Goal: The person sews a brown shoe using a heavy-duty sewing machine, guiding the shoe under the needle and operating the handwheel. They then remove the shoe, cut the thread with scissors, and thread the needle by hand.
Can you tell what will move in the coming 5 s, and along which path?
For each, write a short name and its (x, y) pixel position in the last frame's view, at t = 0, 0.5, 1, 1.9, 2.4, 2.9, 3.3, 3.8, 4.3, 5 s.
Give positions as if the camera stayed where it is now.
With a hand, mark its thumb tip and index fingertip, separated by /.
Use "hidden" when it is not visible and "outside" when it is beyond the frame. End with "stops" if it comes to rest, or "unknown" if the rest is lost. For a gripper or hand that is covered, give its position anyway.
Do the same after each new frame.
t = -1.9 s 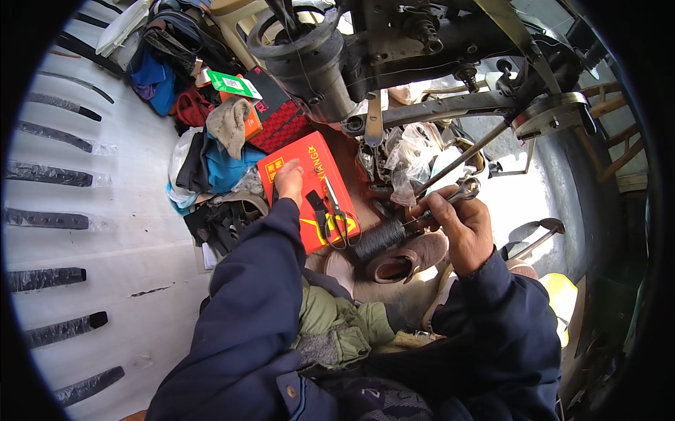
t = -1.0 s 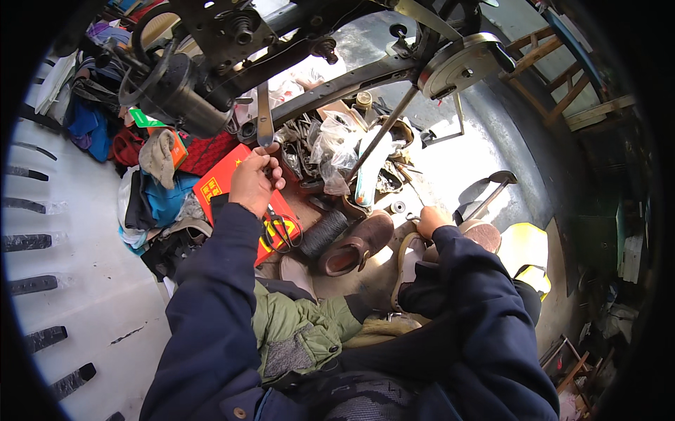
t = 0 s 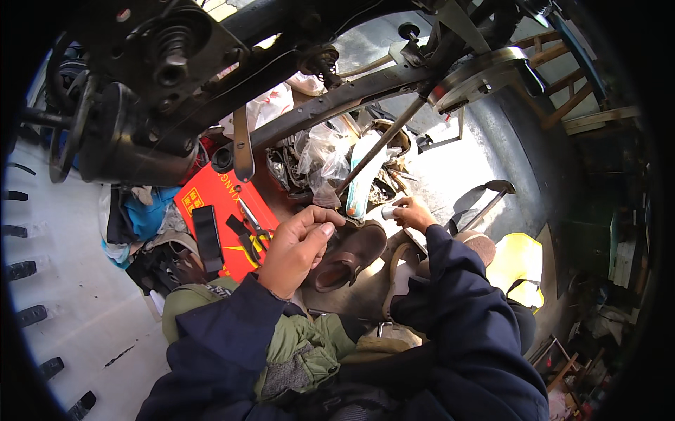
white thread spool: (391, 213) (390, 247) (393, 247) (421, 213) (417, 218) (438, 248) hidden hidden hidden hidden
left hand: (330, 226)/(340, 225) (373, 267)/(369, 224) (376, 250)/(376, 228) (382, 257)/(382, 258) (386, 214)/(384, 215) (409, 219)/(410, 222) (407, 217)/(408, 218) (404, 213)/(399, 215) (392, 180)/(391, 183) (385, 52)/(369, 40)
right hand: (393, 211)/(394, 208) (401, 264)/(396, 230) (401, 262)/(402, 233) (423, 228)/(431, 205) (426, 229)/(421, 220) (430, 224)/(416, 198) (413, 223)/(401, 214) (415, 218)/(412, 222) (440, 197)/(431, 202) (460, 203)/(449, 208)

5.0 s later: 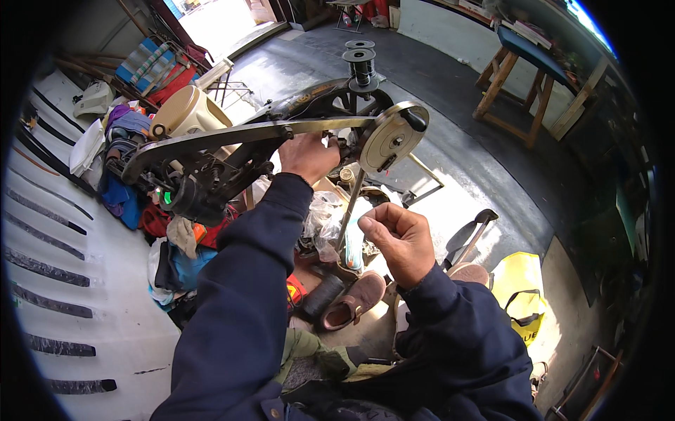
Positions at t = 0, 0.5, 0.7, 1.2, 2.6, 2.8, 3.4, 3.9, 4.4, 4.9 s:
left hand: (331, 141)/(323, 134) (324, 206)/(342, 205) (314, 224)/(336, 224) (301, 210)/(331, 209) (343, 237)/(343, 225) (343, 239)/(344, 226) (342, 241)/(337, 228) (338, 241)/(337, 227) (339, 242)/(337, 228) (342, 248)/(343, 232)
right hand: (361, 221)/(362, 227) (346, 211)/(350, 214) (344, 231)/(348, 231) (331, 246)/(330, 241) (354, 227)/(355, 231) (353, 225)/(356, 226) (351, 235)/(353, 239) (349, 240)/(352, 243) stops

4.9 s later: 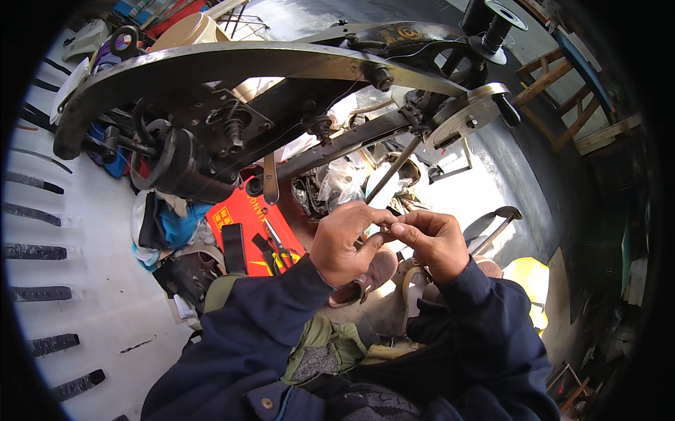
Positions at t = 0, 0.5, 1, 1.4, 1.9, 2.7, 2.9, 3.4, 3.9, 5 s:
small metal bobbin: (387, 227) (418, 173) (424, 148) (418, 142) (421, 139) (424, 135) (424, 134) (423, 131) (428, 141) (430, 138)
left hand: (382, 236)/(390, 220) (396, 197)/(388, 156) (413, 164)/(409, 125) (419, 155)/(419, 126) (418, 146)/(419, 126) (423, 146)/(426, 128) (421, 137)/(429, 129) (417, 140)/(427, 133) (417, 138)/(426, 129) (392, 133)/(408, 120)
right hand: (395, 227)/(390, 230) (426, 175)/(416, 173) (438, 149)/(426, 150) (438, 149)/(434, 157) (440, 144)/(425, 153) (437, 141)/(419, 152) (431, 144)/(417, 155) (435, 136)/(418, 152) (439, 139)/(428, 160) (440, 158)/(437, 160)

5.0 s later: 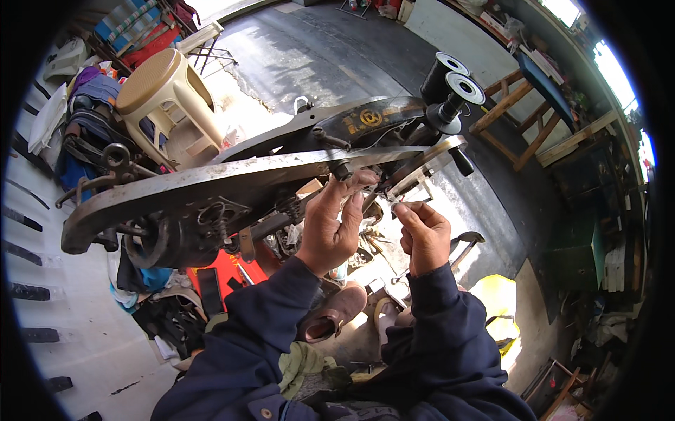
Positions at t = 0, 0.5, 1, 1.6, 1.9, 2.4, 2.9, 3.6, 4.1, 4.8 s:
left hand: (354, 192)/(369, 179) (372, 205)/(380, 195) (378, 201)/(379, 193) (378, 199)/(380, 191) (371, 198)/(380, 189) (362, 194)/(379, 187) (359, 197)/(377, 185) (366, 191)/(383, 184) (377, 208)/(383, 197) (378, 180)/(372, 185)
right hand: (400, 207)/(397, 207) (385, 214)/(389, 211) (394, 197)/(397, 197) (401, 196)/(403, 197) (401, 197)/(403, 199) (407, 197)/(410, 198) (383, 207)/(389, 208) (391, 201)/(392, 201) (360, 238)/(363, 234) (454, 192)/(478, 161)

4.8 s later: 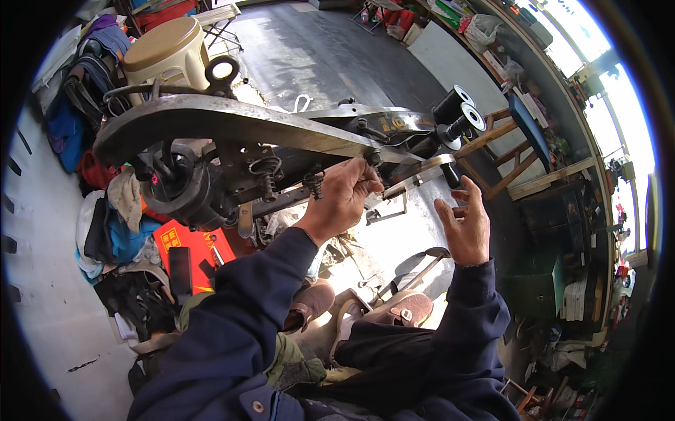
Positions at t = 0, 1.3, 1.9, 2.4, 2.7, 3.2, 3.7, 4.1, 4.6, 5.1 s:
right hand: (439, 202)/(462, 180) (437, 182)/(439, 184) (420, 186)/(422, 190) (390, 202)/(395, 205) (426, 183)/(425, 186) (395, 198)/(398, 201) (388, 210)/(391, 216) (383, 209)/(384, 212) (410, 200)/(408, 205) (438, 184)/(436, 188)

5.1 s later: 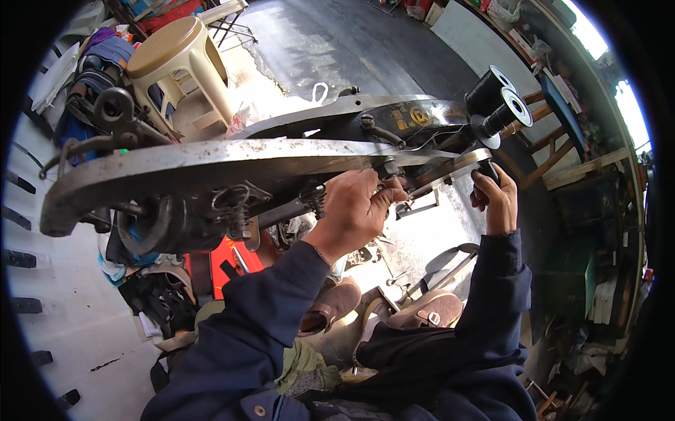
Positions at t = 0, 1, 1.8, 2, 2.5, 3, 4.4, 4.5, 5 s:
right hand: (471, 180)/(469, 184) (446, 188)/(447, 194) (468, 176)/(467, 184) (414, 209)/(421, 216) (436, 202)/(436, 210) (464, 184)/(460, 195) (472, 175)/(468, 184) (447, 185)/(447, 194) (434, 193)/(436, 202)

